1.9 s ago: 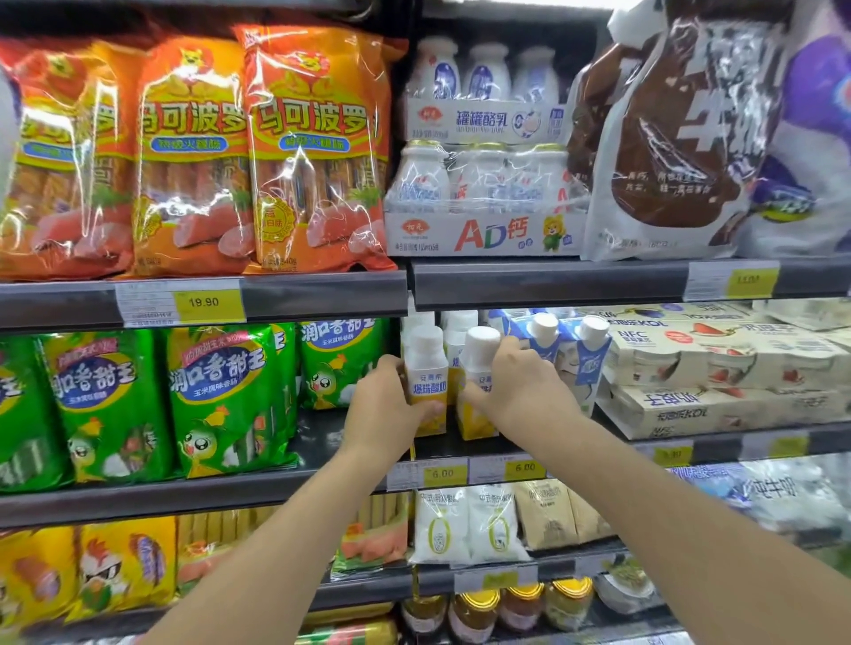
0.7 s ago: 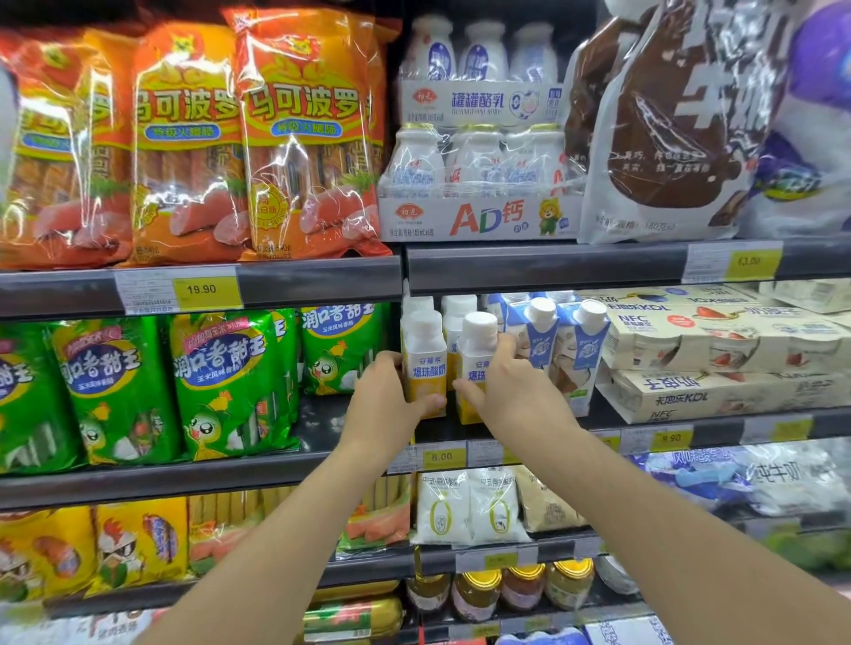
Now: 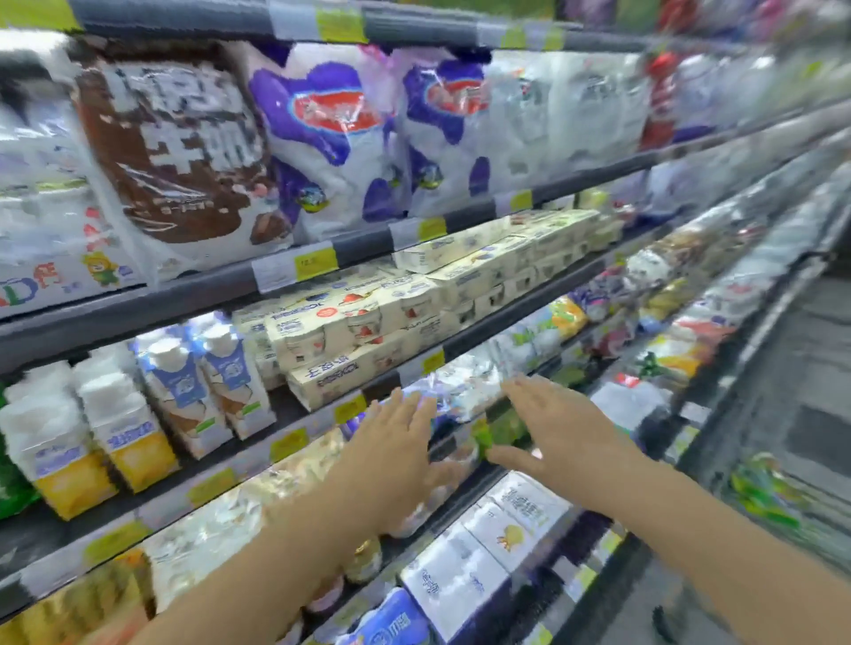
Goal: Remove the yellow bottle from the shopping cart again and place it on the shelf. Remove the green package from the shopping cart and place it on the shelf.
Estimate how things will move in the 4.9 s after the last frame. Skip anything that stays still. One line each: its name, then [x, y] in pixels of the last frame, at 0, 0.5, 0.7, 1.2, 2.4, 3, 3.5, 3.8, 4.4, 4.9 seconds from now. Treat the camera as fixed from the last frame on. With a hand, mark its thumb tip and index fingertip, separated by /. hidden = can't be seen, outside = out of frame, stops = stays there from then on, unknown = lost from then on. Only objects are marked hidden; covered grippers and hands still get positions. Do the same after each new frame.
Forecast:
green sausage package: [755, 481] [755, 481] [755, 481] [755, 481] [760, 512] [780, 505] [815, 386] [782, 336] [573, 457] outside
green sausage package: [779, 503] [779, 503] [779, 503] [779, 503] [800, 521] [847, 518] outside outside [686, 391] [324, 644]
left hand: [465, 459]/[439, 389] [846, 461]/[799, 396] outside outside [790, 497]/[764, 489] [812, 490]/[795, 481] outside outside/[848, 305] [684, 424]/[635, 418] outside
right hand: [485, 448]/[498, 371] outside outside outside [788, 500]/[794, 522] [829, 506]/outside outside outside [723, 406]/[675, 373] outside/[306, 613]

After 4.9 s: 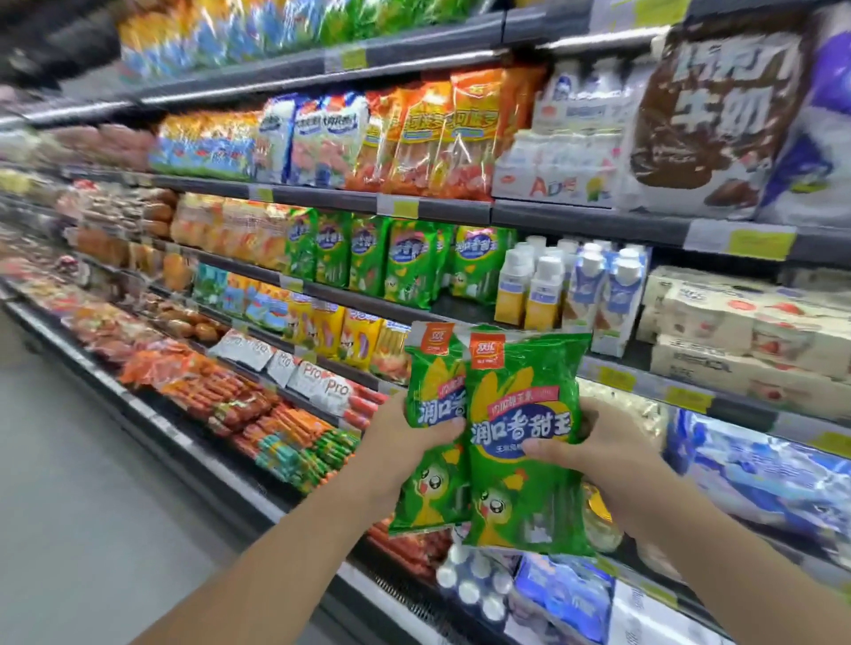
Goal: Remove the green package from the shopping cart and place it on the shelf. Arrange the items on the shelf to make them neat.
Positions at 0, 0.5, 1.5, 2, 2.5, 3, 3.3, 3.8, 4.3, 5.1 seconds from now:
yellow and white yogurt bottle: [512, 289] [512, 289] [512, 289] [512, 289] [512, 289] [512, 289] [512, 288] [509, 289] [504, 284] [506, 264]
green sausage package: [436, 428] [441, 322] [467, 271] hidden hidden hidden hidden hidden hidden hidden
green sausage package: [527, 440] [512, 357] [476, 317] [449, 272] stops
left hand: [467, 428]/[452, 406] [451, 300]/[432, 299] [444, 279]/[459, 252] [438, 279]/[425, 254] [437, 315]/[438, 272] [497, 288]/[495, 249] [520, 288]/[509, 251] [511, 286]/[501, 268] [506, 288]/[499, 257] [576, 283]/[582, 263]
right hand: [522, 456]/[531, 420] [507, 355]/[515, 340] [463, 315]/[488, 309] [444, 261]/[466, 249] [449, 282]/[479, 251] [524, 315]/[555, 274] [528, 307]/[569, 253] [529, 307]/[561, 272] [532, 321]/[562, 298] [594, 326]/[621, 328]

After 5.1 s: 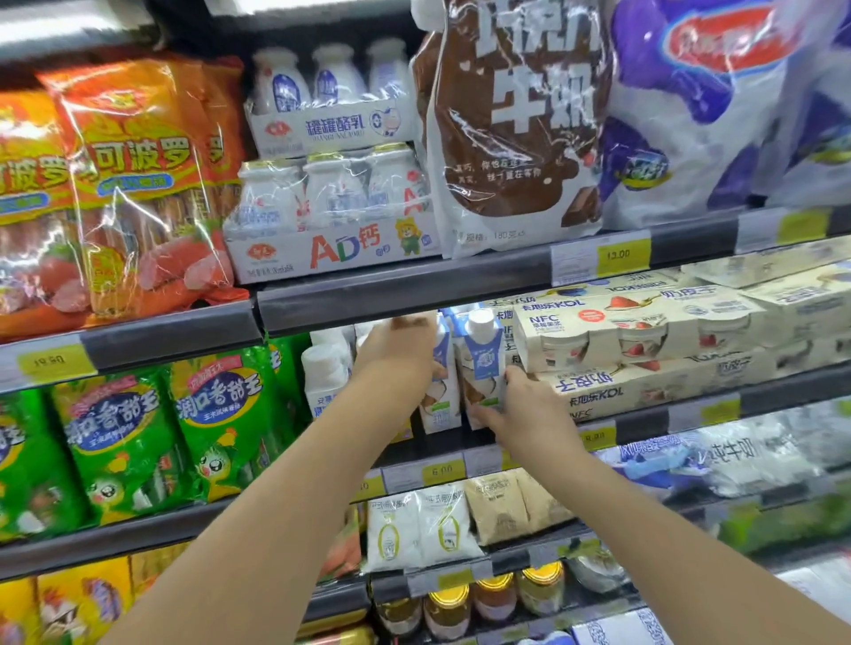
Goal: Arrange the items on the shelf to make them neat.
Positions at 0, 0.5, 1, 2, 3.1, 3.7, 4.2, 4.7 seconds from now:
yellow and white yogurt bottle: [399, 426] [399, 426] [399, 426] [386, 393] stops
left hand: [432, 362]/[422, 329] [435, 353]/[430, 342] [438, 356]/[414, 348] [365, 366]/[375, 340] [350, 364]/[319, 343] [341, 373]/[306, 342] [259, 411]/[223, 404] [267, 464]/[222, 445]
right hand: [471, 402]/[501, 391] [462, 394]/[496, 388] [466, 399]/[498, 391] [474, 408]/[499, 389] [474, 407]/[500, 386] [473, 413]/[497, 391] [476, 414]/[507, 403] [447, 459]/[471, 460]

